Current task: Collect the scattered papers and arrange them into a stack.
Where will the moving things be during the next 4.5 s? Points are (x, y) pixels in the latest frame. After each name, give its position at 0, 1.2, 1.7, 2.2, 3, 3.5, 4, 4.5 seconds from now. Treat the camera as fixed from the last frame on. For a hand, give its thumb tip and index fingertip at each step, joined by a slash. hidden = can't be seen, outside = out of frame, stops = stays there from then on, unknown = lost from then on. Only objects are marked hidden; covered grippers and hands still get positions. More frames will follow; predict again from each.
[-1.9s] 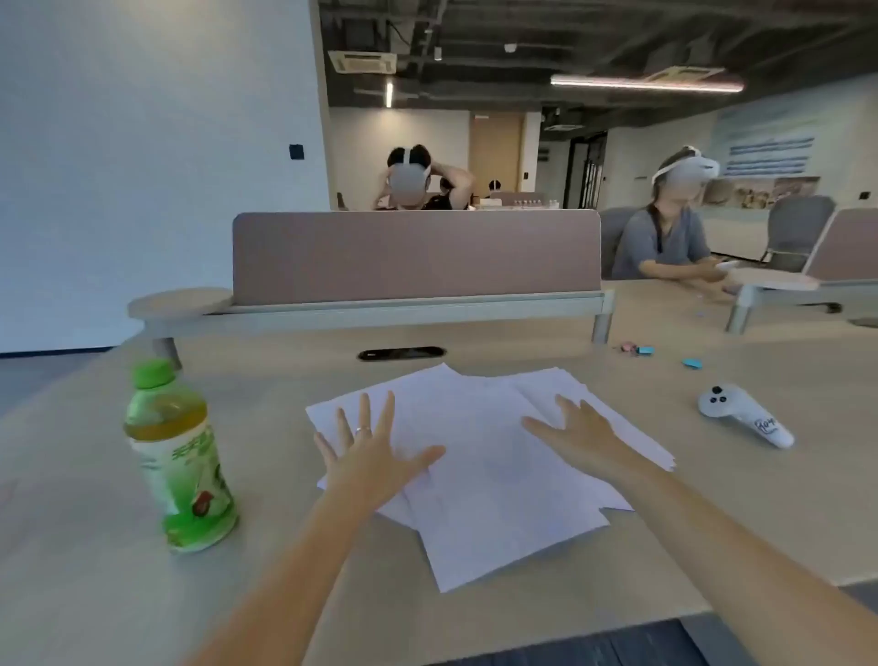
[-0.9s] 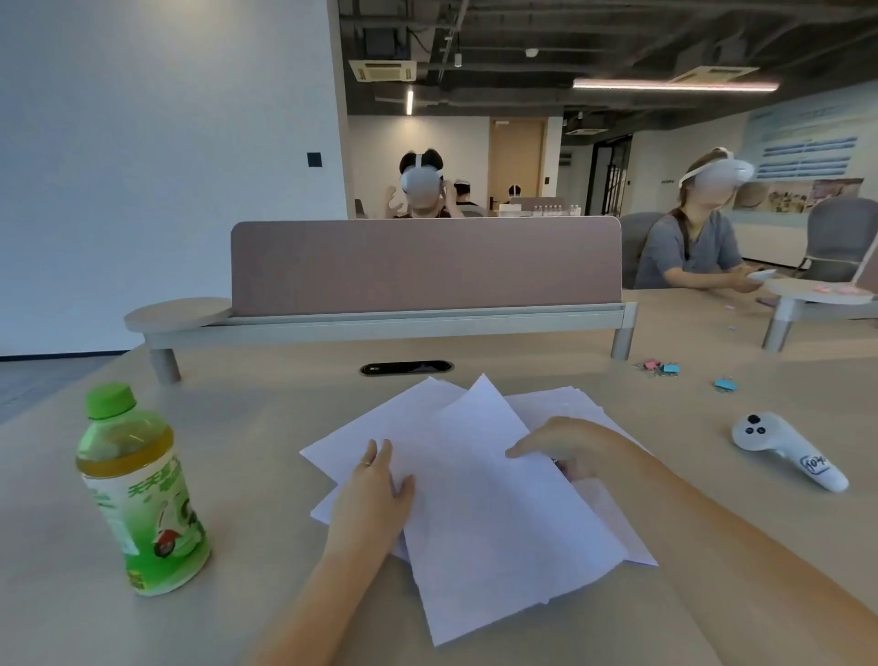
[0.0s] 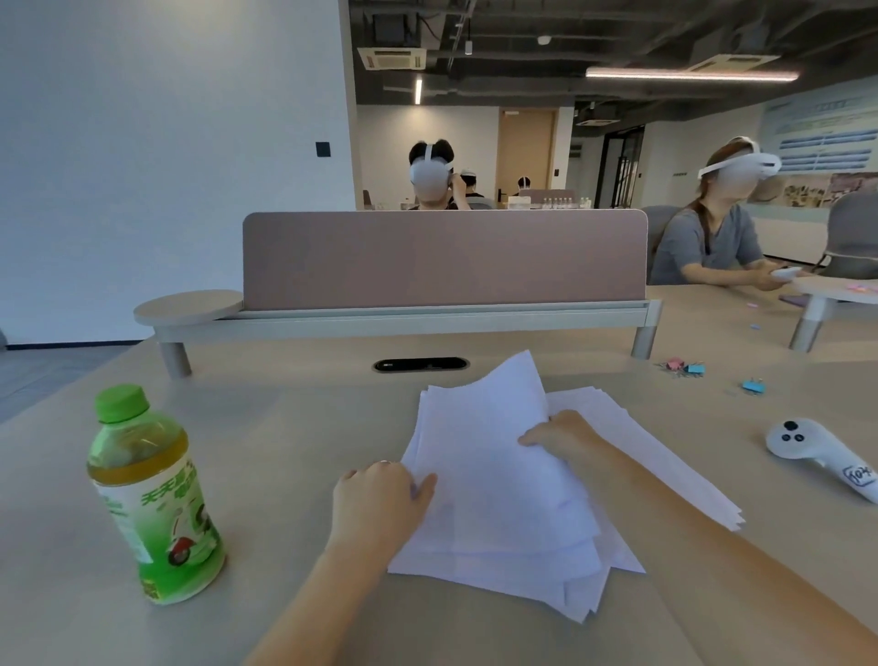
stack of white paper sheets: (491, 492) (459, 487) (467, 494) (462, 472) (454, 486) (455, 480) stops
left hand: (427, 467)/(397, 509) (417, 451)/(418, 434) (419, 460)/(422, 440) (413, 434)/(407, 409) (404, 443)/(407, 430) (409, 440)/(416, 432) (396, 434)/(398, 417) (391, 432)/(395, 419)
right hand: (520, 442)/(534, 442) (507, 417)/(494, 411) (549, 451)/(561, 447) (513, 390)/(492, 403) (524, 452)/(557, 433) (522, 391)/(503, 383) (539, 381)/(556, 388) (523, 393)/(502, 395)

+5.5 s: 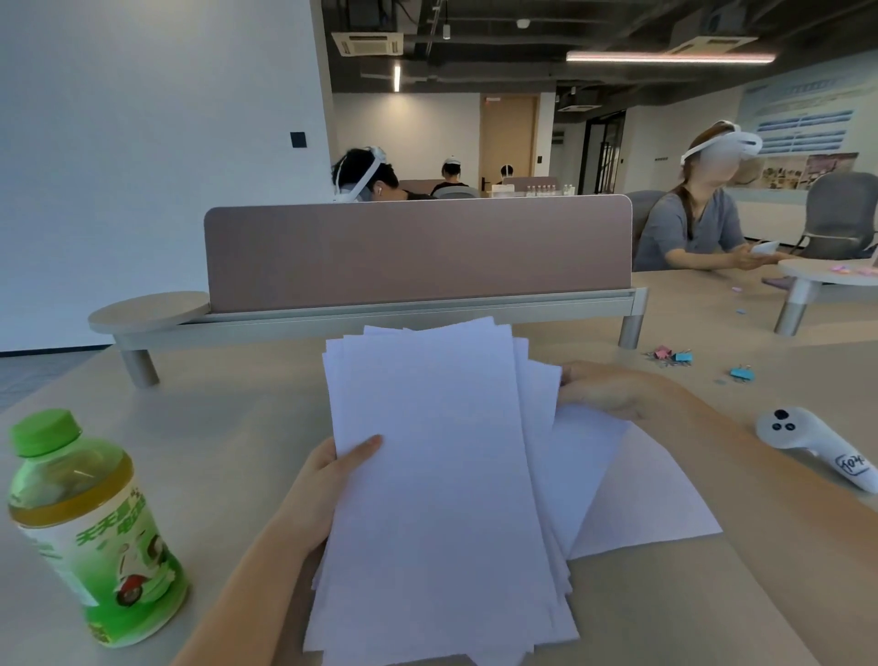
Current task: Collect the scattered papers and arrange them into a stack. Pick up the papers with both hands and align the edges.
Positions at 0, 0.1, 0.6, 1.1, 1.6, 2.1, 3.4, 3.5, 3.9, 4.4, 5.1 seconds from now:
stack of white paper sheets: (439, 494) (439, 502) (431, 499) (432, 494) (437, 488) (435, 492) (440, 491) (443, 502) (469, 431) (456, 462) (419, 439)
left hand: (378, 441)/(391, 437) (385, 445)/(396, 439) (370, 444)/(378, 434) (371, 440)/(366, 418) (369, 438)/(372, 424) (364, 440)/(360, 425) (370, 434)/(375, 429) (377, 435)/(376, 425) (334, 406)/(389, 421) (391, 461)/(394, 446) (380, 450)/(383, 443)
right hand: (535, 405)/(518, 404) (521, 394)/(503, 399) (530, 432)/(531, 423) (541, 437)/(579, 415) (527, 411)/(523, 405) (495, 369)/(469, 394) (472, 414)/(463, 420) (464, 425)/(459, 431) (519, 415)/(529, 419) (549, 395)/(557, 416) (517, 420)/(524, 498)

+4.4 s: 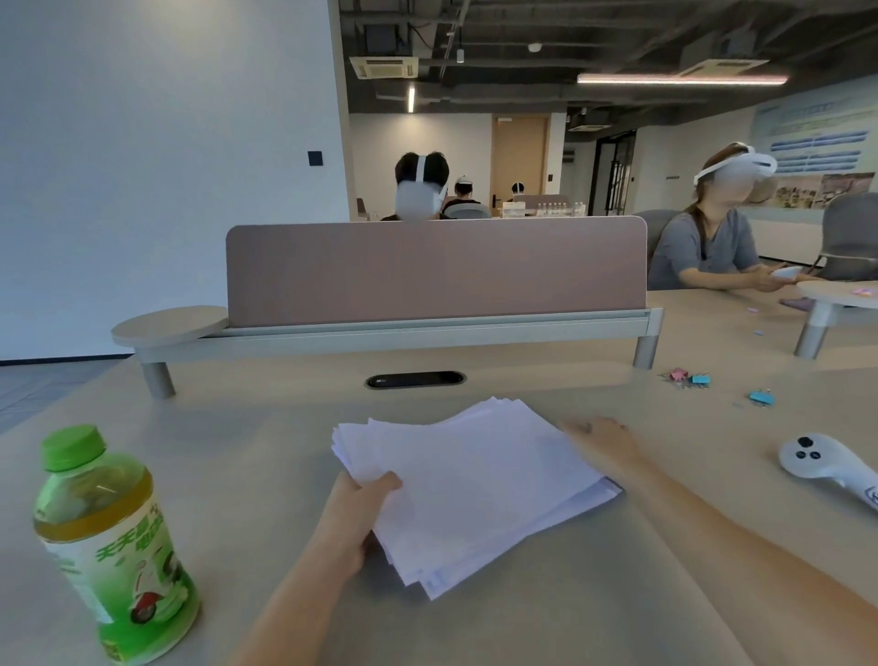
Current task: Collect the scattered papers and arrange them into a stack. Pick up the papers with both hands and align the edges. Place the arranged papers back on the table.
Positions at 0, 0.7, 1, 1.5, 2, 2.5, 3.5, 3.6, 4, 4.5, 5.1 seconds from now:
stack of white paper sheets: (469, 483) (433, 460) (462, 469) (487, 482) (485, 347) (498, 388) (479, 395) (491, 405) (479, 384) (489, 414) (476, 387)
left hand: (404, 482)/(407, 465) (394, 469)/(397, 462) (400, 462)/(418, 463) (444, 466)/(441, 466) (434, 382)/(442, 384) (425, 388)/(437, 382) (429, 344)/(401, 284) (428, 333)/(415, 338) (390, 359)/(389, 361) (407, 424)/(391, 395) (418, 371)/(409, 309)
right hand: (564, 417)/(572, 439) (533, 443)/(540, 523) (526, 491)/(507, 478) (558, 444)/(545, 463) (557, 385)/(563, 350) (558, 401)/(572, 370) (581, 360)/(583, 375) (574, 335)/(565, 339) (592, 363)/(585, 341) (574, 420)/(576, 390) (575, 325)/(564, 327)

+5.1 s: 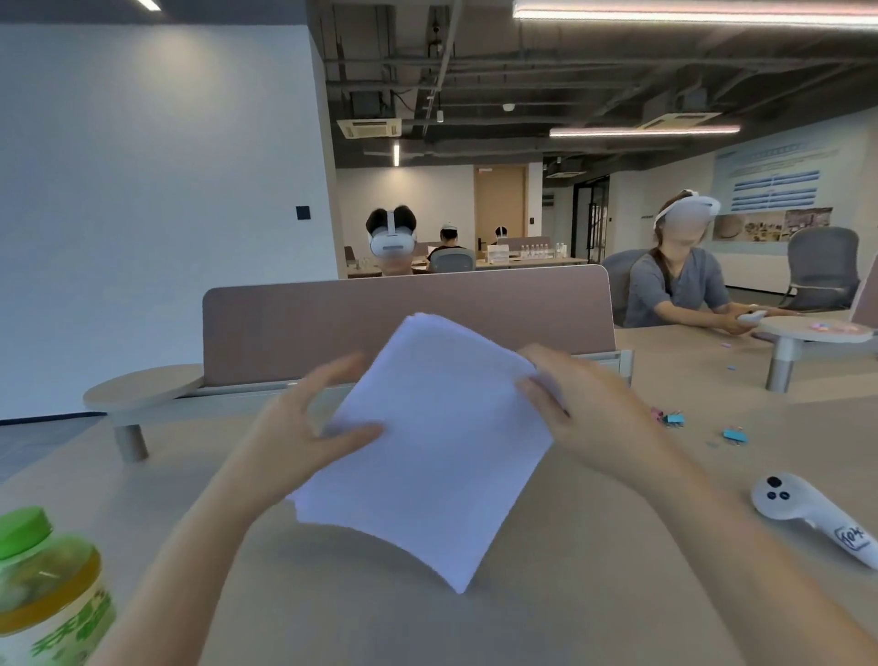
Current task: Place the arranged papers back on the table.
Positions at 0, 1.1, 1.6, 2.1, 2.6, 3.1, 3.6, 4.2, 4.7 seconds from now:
stack of white paper sheets: (432, 446) (457, 447) (456, 445) (457, 483) (451, 474) (447, 473) (435, 442) (460, 460) (560, 475)
left hand: (376, 433)/(368, 370) (378, 448)/(399, 452) (407, 457)/(399, 450) (373, 428)/(375, 425) (374, 479)/(372, 467) (378, 520)/(380, 511) (396, 426)/(397, 413) (413, 482)/(409, 468) (500, 493)/(505, 495)
right hand: (524, 382)/(514, 384) (523, 462)/(521, 436) (523, 471)/(513, 442) (522, 383)/(489, 340) (545, 473)/(534, 445) (539, 496)/(528, 474) (526, 348)/(505, 347) (529, 472)/(512, 447) (631, 474)/(621, 473)

